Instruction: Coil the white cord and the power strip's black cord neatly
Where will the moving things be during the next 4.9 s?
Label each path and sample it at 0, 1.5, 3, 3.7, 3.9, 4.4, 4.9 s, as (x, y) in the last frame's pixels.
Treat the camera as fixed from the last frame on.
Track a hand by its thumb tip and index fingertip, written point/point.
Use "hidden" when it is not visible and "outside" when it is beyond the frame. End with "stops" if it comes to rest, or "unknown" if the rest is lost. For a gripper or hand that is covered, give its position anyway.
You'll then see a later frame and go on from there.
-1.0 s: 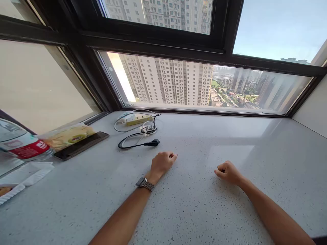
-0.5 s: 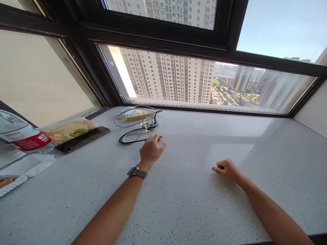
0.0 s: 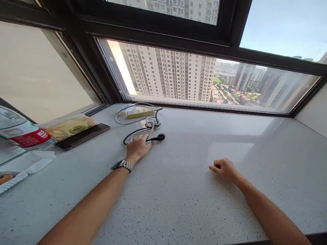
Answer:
cream power strip with black cord: (141, 114) (157, 125) (157, 126) (165, 130) stops
white power strip with white cord: (143, 122) (166, 140) (166, 140) (180, 141) stops
left hand: (152, 141)/(149, 136) (203, 157)/(198, 154) (191, 147)/(189, 159) (211, 158)/(209, 166) (206, 157)/(202, 166) (195, 148)/(194, 160) (213, 158)/(215, 166)
right hand: (210, 166)/(221, 170) (228, 155)/(227, 158) (214, 164)/(220, 174) (207, 171)/(205, 168) (207, 178)/(209, 166) (214, 173)/(213, 173) (210, 167)/(212, 158)

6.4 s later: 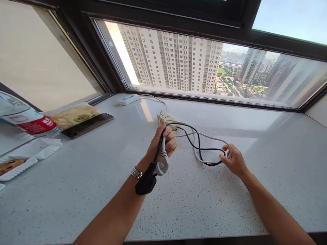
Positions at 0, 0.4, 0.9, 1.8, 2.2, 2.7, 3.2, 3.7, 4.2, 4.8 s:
cream power strip with black cord: (168, 120) (168, 123) (168, 123) (160, 116) (152, 110) (158, 108) (155, 108) stops
white power strip with white cord: (194, 135) (199, 139) (206, 139) (191, 126) (206, 112) (212, 110) stops
left hand: (166, 117)/(165, 135) (206, 93)/(209, 106) (215, 127)/(214, 128) (181, 133)/(182, 132) (171, 123)/(171, 124) (169, 125)/(171, 125) (163, 133)/(167, 128) (177, 144)/(176, 140) (162, 133)/(158, 128) (177, 145)/(177, 137)
right hand: (221, 154)/(222, 152) (215, 161)/(213, 151) (218, 166)/(211, 156) (201, 138)/(202, 136) (236, 142)/(242, 145) (247, 133)/(250, 136) (234, 143)/(235, 144) (208, 164)/(209, 167) (204, 179)/(214, 179) (214, 144)/(223, 145)

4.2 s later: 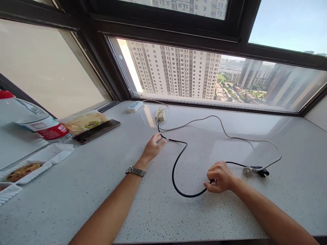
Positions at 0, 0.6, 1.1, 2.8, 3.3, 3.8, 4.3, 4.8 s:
cream power strip with black cord: (161, 115) (161, 116) (161, 115) (301, 143) (274, 146) (240, 155) (229, 162) (248, 157)
white power strip with white cord: (213, 116) (213, 116) (213, 116) (209, 116) (170, 105) (163, 108) stops
left hand: (166, 138)/(161, 133) (180, 149)/(180, 142) (170, 126)/(168, 126) (235, 160)/(236, 164) (176, 122)/(171, 124) (199, 144)/(196, 131) (207, 182)/(208, 161) (210, 165)/(215, 167)
right hand: (207, 182)/(217, 182) (216, 147)/(225, 148) (251, 103)/(268, 118) outside (290, 111)/(289, 118) (210, 147)/(212, 152) (232, 151)/(242, 160) (200, 195)/(209, 194)

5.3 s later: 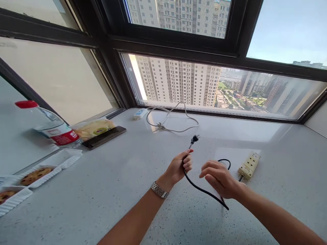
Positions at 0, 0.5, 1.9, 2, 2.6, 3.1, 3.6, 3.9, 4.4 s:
cream power strip with black cord: (249, 166) (265, 166) (297, 163) (296, 164) (283, 166) (274, 169) (252, 188) (247, 185) (236, 182)
left hand: (190, 151)/(192, 152) (149, 143)/(152, 140) (171, 147)/(162, 160) (183, 151)/(173, 165) (202, 145)/(198, 155) (163, 134)/(163, 148) (206, 151)/(207, 164) (199, 146)/(199, 158) (201, 150)/(195, 162)
right hand: (205, 178)/(199, 183) (230, 167)/(230, 157) (233, 154)/(243, 164) (237, 148)/(238, 159) (203, 185)/(212, 186) (240, 168)/(246, 176) (216, 163)/(212, 167) (200, 179)/(200, 165) (220, 160)/(222, 147)

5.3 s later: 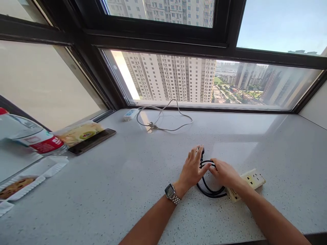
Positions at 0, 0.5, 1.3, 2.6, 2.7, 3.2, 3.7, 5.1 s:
cream power strip with black cord: (246, 184) (245, 189) (225, 171) (287, 141) (298, 139) stops
white power strip with white cord: (160, 114) (160, 114) (160, 114) (162, 116) (162, 117) (184, 119) (187, 124) (207, 138)
left hand: (210, 164)/(205, 149) (213, 207)/(219, 167) (201, 216)/(210, 172) (173, 135)/(172, 130) (178, 138)/(178, 132) (194, 168)/(193, 158) (201, 163)/(205, 155) (225, 170)/(226, 166)
right hand: (209, 167)/(209, 163) (258, 192)/(246, 181) (230, 164)/(217, 154) (268, 147)/(269, 145) (269, 145)/(270, 147) (213, 158)/(212, 149) (208, 158)/(214, 165) (231, 147)/(222, 151)

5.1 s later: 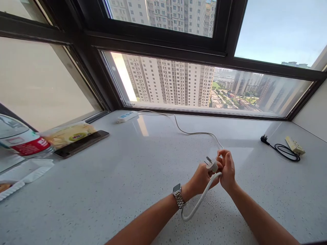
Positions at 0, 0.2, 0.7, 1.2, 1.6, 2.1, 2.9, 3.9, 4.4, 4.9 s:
white power strip with white cord: (204, 143) (210, 147) (204, 163) (161, 166) (155, 144) (135, 142) (207, 171) (202, 170) (207, 166) (169, 165)
left hand: (222, 176)/(222, 172) (222, 173)/(223, 176) (221, 145)/(217, 158) (173, 120)/(181, 143) (124, 104)/(138, 127) (52, 131)/(85, 136) (221, 163)/(222, 162) (214, 162)/(218, 163) (216, 145)/(211, 153) (181, 120)/(184, 134)

